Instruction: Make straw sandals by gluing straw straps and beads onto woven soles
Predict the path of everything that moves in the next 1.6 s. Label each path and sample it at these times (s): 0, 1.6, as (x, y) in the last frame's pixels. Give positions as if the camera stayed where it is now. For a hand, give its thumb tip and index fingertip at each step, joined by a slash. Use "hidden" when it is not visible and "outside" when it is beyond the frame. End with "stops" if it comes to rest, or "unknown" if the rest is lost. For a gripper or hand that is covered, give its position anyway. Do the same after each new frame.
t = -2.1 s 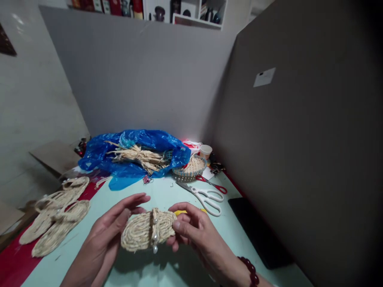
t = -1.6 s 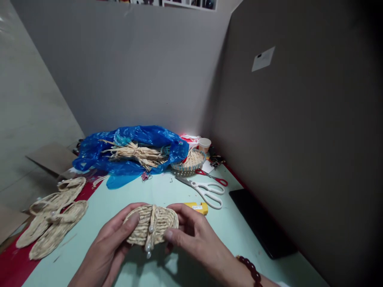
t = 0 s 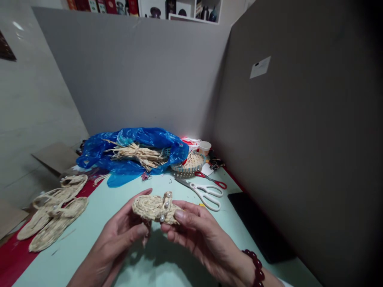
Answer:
small woven straw sandal with pearl beads: (157, 210) (147, 233)
left hand: (150, 215)/(150, 191) (157, 222)/(152, 207)
right hand: (175, 211)/(170, 203) (167, 229)/(168, 214)

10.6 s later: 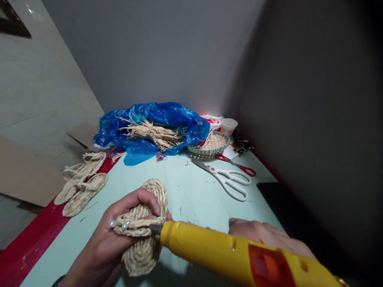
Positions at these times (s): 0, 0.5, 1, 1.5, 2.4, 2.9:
small woven straw sandal with pearl beads: (144, 228) (143, 228) (138, 227) (139, 237) (175, 240) (182, 227)
yellow hot glue gun: hidden hidden (239, 198) (218, 196) (224, 196) (224, 196)
left hand: (155, 225)/(153, 216) (155, 225)/(151, 217) (152, 217)/(144, 208) (151, 238)/(143, 213) (180, 247)/(177, 223) (183, 233)/(172, 222)

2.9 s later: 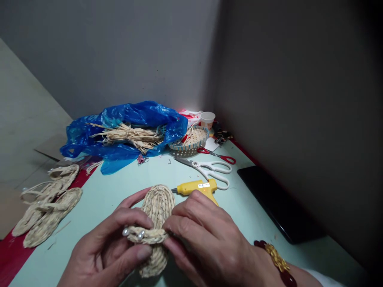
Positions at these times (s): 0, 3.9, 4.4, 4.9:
small woven straw sandal with pearl beads: (154, 230) (134, 223) (134, 222) (135, 217)
left hand: (154, 238)/(145, 227) (130, 218)/(123, 216) (130, 217)/(123, 215) (130, 210)/(126, 208)

